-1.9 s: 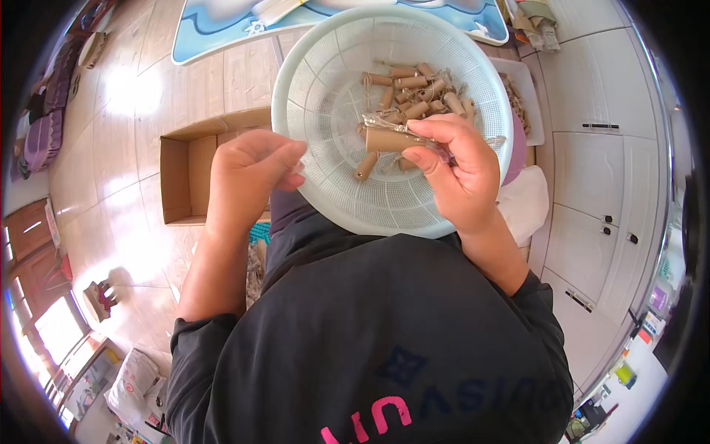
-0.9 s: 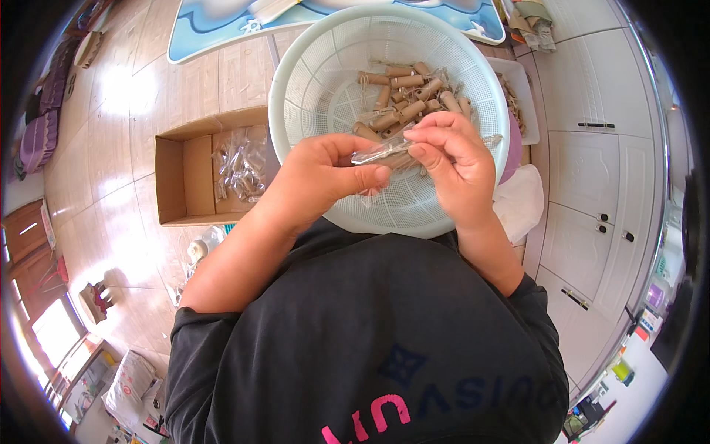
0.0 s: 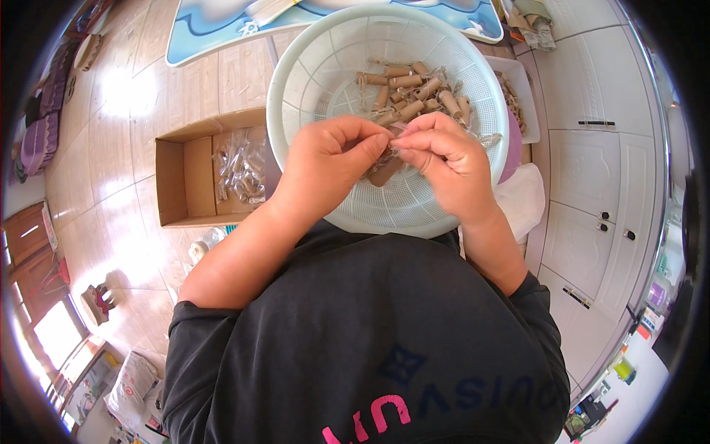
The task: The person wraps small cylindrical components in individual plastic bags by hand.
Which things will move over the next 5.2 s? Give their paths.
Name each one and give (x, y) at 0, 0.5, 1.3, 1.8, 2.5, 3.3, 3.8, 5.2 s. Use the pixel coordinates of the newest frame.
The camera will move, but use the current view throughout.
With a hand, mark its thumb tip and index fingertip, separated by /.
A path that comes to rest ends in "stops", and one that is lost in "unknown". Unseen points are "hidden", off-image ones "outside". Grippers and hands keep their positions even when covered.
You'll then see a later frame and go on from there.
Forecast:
tan cylindrical component with metal clip: (385, 170) (391, 172) (384, 170) (389, 169) (222, 152) hidden hidden hidden
small clear plastic bag: (383, 162) (385, 168) (383, 159) (385, 161) (216, 147) hidden hidden hidden
tan cylindrical component with metal clip: hidden hidden hidden hidden hidden (395, 134) (375, 124) (407, 128)
left hand: (384, 143)/(386, 139) (388, 142)/(393, 131) (367, 135)/(370, 128) (355, 143)/(369, 143) (200, 145)/(195, 141) (389, 143)/(391, 103) (375, 121)/(385, 111) (244, 20)/(242, 20)
right hand: (404, 152)/(400, 145) (395, 137)/(399, 121) (413, 134)/(410, 129) (421, 137)/(414, 134) (395, 151)/(396, 144) (422, 123)/(420, 141) (429, 132)/(407, 141) (421, 137)/(419, 121)

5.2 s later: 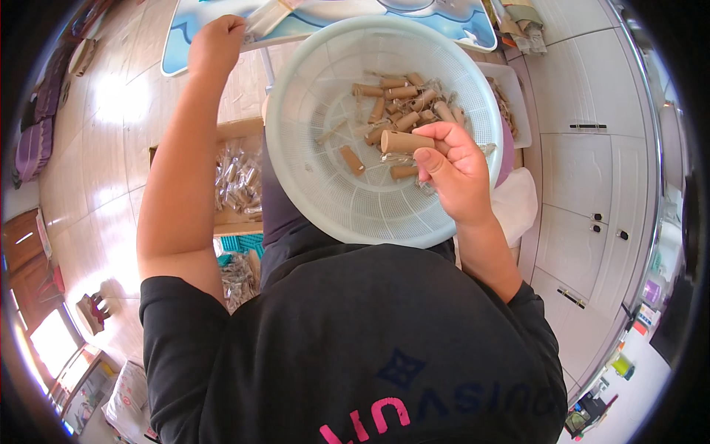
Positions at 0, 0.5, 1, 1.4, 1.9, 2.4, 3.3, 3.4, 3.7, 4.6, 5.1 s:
tan cylindrical component with metal clip: (406, 142) (409, 130) (405, 132) (472, 108) (453, 126) (452, 125) (435, 131) (433, 130) (409, 159) (389, 165) (387, 166)
small clear plastic bag: hidden (239, 49) (216, 67) (373, 119) (382, 142) (385, 149) (380, 145) (380, 145) (382, 155) (387, 174) (391, 160)
small clear plastic bag: hidden hidden hidden (357, 160) (388, 178) (388, 178) (388, 178) (388, 178) hidden hidden hidden
left hand: (243, 28)/(240, 28) (233, 39)/(231, 35) (206, 51)/(209, 49) (332, 130)/(336, 125) (361, 138)/(361, 147) (360, 152)/(359, 161) (355, 139)/(348, 144) (355, 140)/(348, 144) (382, 171)/(377, 155) (394, 165)/(398, 158) (391, 145)/(399, 146)
right hand: (419, 151)/(417, 134) (419, 139)/(421, 125) (417, 138)/(415, 123) (489, 121)/(485, 101) (461, 141)/(466, 118) (459, 140)/(468, 118) (444, 146)/(452, 123) (443, 146)/(450, 123) (425, 167)/(424, 144) (413, 162)/(414, 153) (403, 175)/(400, 145)

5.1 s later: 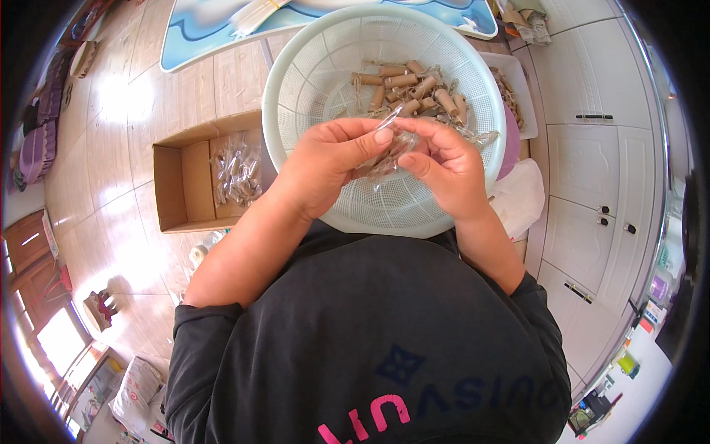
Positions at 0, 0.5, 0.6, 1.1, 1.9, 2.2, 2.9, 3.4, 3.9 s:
tan cylindrical component with metal clip: (383, 153) (383, 138) (386, 139) (388, 143) (392, 151) (386, 150) (378, 154) (382, 159) (380, 161)
small clear plastic bag: (387, 147) (397, 129) (400, 131) (403, 129) (403, 137) (398, 138) (386, 147) stops
left hand: (385, 131)/(396, 132) (365, 123)/(376, 125) (365, 122)/(376, 124) (371, 124)/(373, 125) (382, 109)/(395, 108) (383, 115)/(391, 111) (374, 123)/(383, 116) (367, 122)/(377, 116) (358, 128)/(375, 129)
right hand: (399, 161)/(396, 131) (430, 136)/(430, 121) (424, 135)/(424, 128) (413, 137)/(416, 137) (416, 142)/(419, 142) (420, 131)/(426, 127) (497, 86)/(485, 83) (414, 127)/(410, 124) (424, 125)/(416, 129)

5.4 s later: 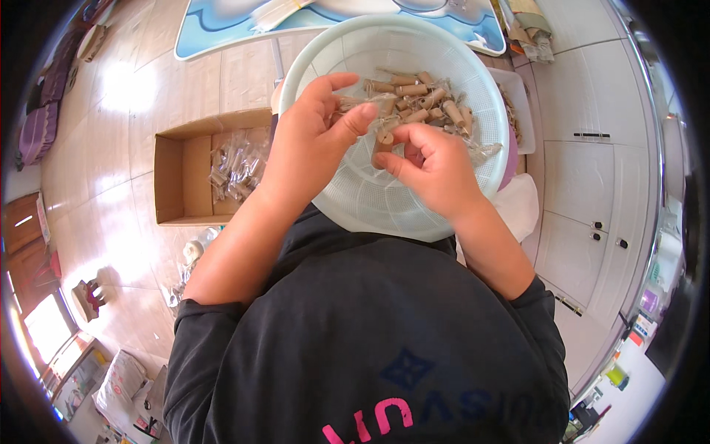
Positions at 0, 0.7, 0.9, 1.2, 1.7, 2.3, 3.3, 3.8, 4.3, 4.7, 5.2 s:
tan cylindrical component with metal clip: (383, 148) (406, 168) (404, 172) (401, 177) (401, 173) (397, 131) (463, 115) (452, 117) (466, 120) (450, 127) (441, 137)
small clear plastic bag: hidden hidden (395, 165) (395, 165) (395, 165) (395, 165) (395, 165) (394, 151) (406, 120) (417, 149) (420, 156)
left hand: (366, 108)/(354, 88) (411, 144)/(411, 96) (391, 127)/(410, 108) (401, 149)/(408, 130) (419, 175)/(412, 117) (394, 148)/(394, 131) (389, 151)/(366, 133) (373, 159)/(364, 143) (379, 129)/(369, 133) (387, 163)/(379, 162) (386, 173)/(381, 168)
right hand: (383, 161)/(390, 143) (450, 123)/(447, 124) (450, 123)/(447, 126) (425, 134)/(426, 140) (436, 130)/(433, 140) (444, 135)/(447, 138) (480, 124)/(476, 110) (469, 126)/(465, 111) (475, 133)/(479, 115) (463, 142)/(470, 122) (453, 149)/(456, 127)

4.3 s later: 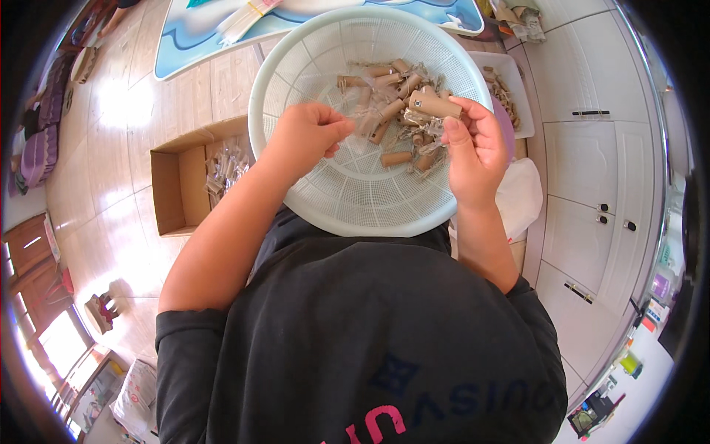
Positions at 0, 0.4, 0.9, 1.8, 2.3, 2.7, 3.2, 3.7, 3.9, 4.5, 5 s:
tan cylindrical component with metal clip: (435, 105) (415, 116) (409, 126) (368, 168) (358, 172) (363, 168) (360, 179) (366, 169) (346, 160) (360, 163) (356, 164)
small clear plastic bag: (364, 114) (367, 145) (366, 152) (354, 173) (346, 166) (363, 157) (350, 176) (363, 161) (338, 150) (350, 157) (346, 161)
left hand: (350, 126)/(342, 131) (356, 160)/(349, 160) (354, 171)/(350, 166) (365, 147)/(375, 155) (356, 123)/(375, 127) (363, 139)/(379, 131) (367, 141)/(378, 136) (370, 147)/(379, 140) (345, 129)/(357, 121) (345, 133)/(356, 125) (335, 141)/(354, 138)
right hand: (446, 119)/(450, 98) (431, 129)/(435, 107) (423, 138)/(424, 114) (385, 166)/(374, 152) (375, 170)/(368, 151) (398, 134)/(398, 128) (373, 140)/(373, 126) (437, 98)/(429, 104) (445, 100)/(435, 102) (388, 134)/(380, 133) (386, 133)/(380, 135)

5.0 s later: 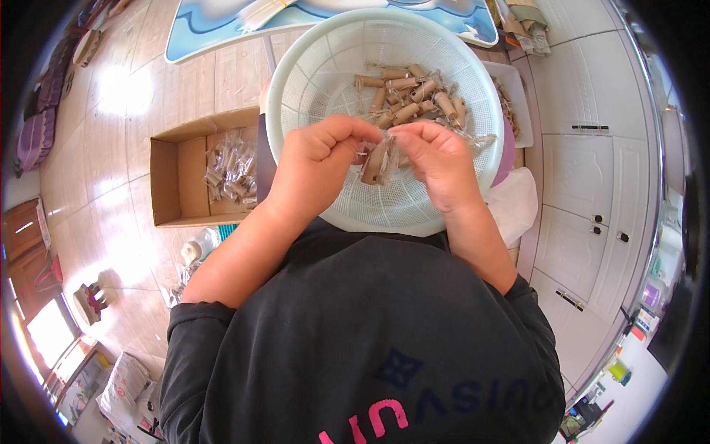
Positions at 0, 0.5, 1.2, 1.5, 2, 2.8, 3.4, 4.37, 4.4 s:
left hand: (357, 137)/(376, 136) (356, 124)/(364, 125) (239, 87)/(235, 65) (364, 109)/(360, 96) (329, 142)/(323, 133) (458, 234)/(458, 226) (369, 233)/(371, 218) (379, 214)/(372, 208) (380, 213)/(373, 207)
right hand: (406, 134)/(399, 135) (396, 145)/(393, 156) (441, 258)/(449, 252) (447, 247)/(460, 237) (450, 226)/(454, 220) (512, 214)/(520, 201) (541, 202)/(561, 191) (401, 80)/(399, 55) (390, 88)/(386, 63)

